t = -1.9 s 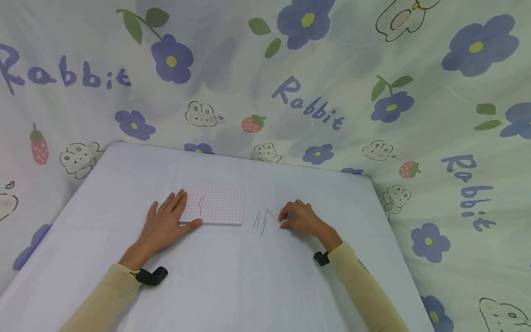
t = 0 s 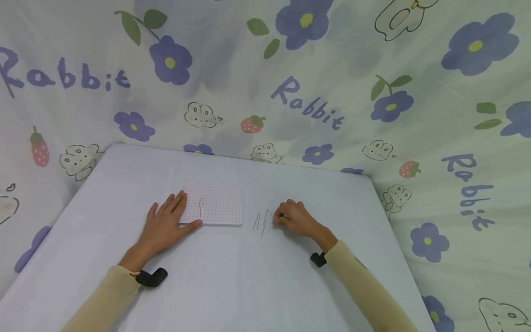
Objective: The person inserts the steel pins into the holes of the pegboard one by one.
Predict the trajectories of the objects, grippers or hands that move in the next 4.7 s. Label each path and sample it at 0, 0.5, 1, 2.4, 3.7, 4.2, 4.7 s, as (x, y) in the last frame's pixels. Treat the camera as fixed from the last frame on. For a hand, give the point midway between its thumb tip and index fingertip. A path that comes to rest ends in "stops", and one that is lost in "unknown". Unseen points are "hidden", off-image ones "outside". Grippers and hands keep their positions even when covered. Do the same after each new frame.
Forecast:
thin steel pin: (273, 223) (253, 218) (235, 213) (208, 206) stops
right hand: (267, 224) (246, 219) (227, 214) (198, 204) (196, 207) (197, 208) (211, 207)

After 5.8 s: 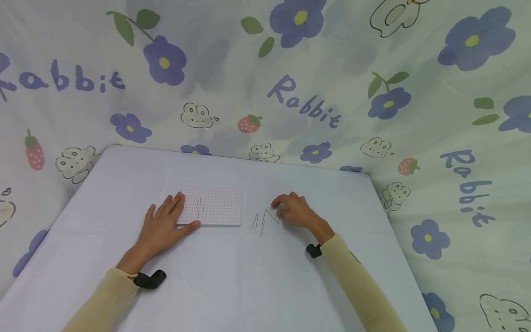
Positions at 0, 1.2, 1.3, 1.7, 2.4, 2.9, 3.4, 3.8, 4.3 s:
thin steel pin: (279, 217) (285, 220) (285, 220) (285, 221) (284, 222) (285, 221) (281, 222) (265, 212) (241, 205)
right hand: (266, 211) (277, 220) (278, 220) (278, 221) (279, 222) (280, 222) (276, 222) (259, 213) (232, 206)

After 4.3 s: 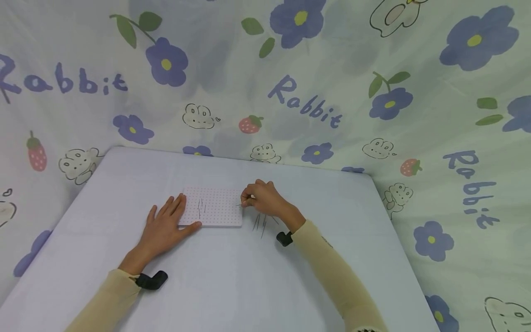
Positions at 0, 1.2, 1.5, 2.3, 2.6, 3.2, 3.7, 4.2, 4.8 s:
thin steel pin: (242, 206) (212, 203) stops
right hand: (233, 206) (203, 200) (203, 201) (204, 205) (210, 203) (247, 202) (265, 213) (264, 216) (266, 221)

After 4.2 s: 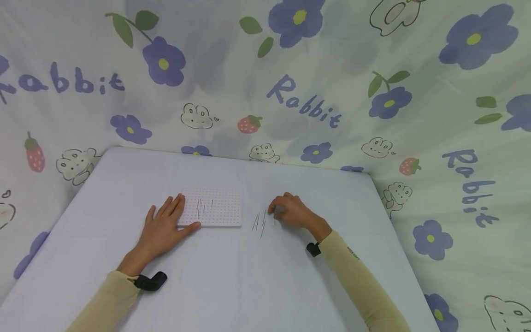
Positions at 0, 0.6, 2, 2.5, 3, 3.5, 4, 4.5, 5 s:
thin steel pin: (275, 219) (273, 220) (265, 213) (249, 202) (227, 198) (218, 200) stops
right hand: (263, 216) (265, 221) (259, 213) (240, 202) (217, 193) (208, 199) (206, 200) (210, 198) (234, 203)

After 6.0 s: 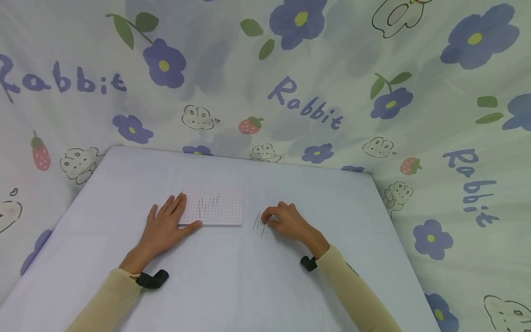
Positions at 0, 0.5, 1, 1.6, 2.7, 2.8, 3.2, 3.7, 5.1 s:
thin steel pin: (263, 231) (264, 231) (264, 233) (263, 233) (247, 207) (240, 204) (221, 206) (216, 209) (217, 212)
right hand: (256, 224) (255, 231) (256, 233) (257, 235) (238, 208) (231, 204) (212, 203) (206, 209) (255, 213)

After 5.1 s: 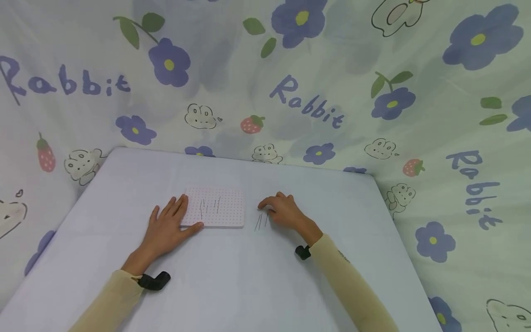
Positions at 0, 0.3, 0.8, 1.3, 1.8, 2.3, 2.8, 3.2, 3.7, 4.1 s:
thin steel pin: (267, 219) (267, 219) (267, 221) (268, 222) (267, 223) (260, 212) (243, 205) (234, 204) (228, 201) (227, 201)
right hand: (255, 210) (257, 215) (260, 221) (261, 223) (261, 223) (252, 213) (233, 202) (225, 202) (218, 197) (217, 197)

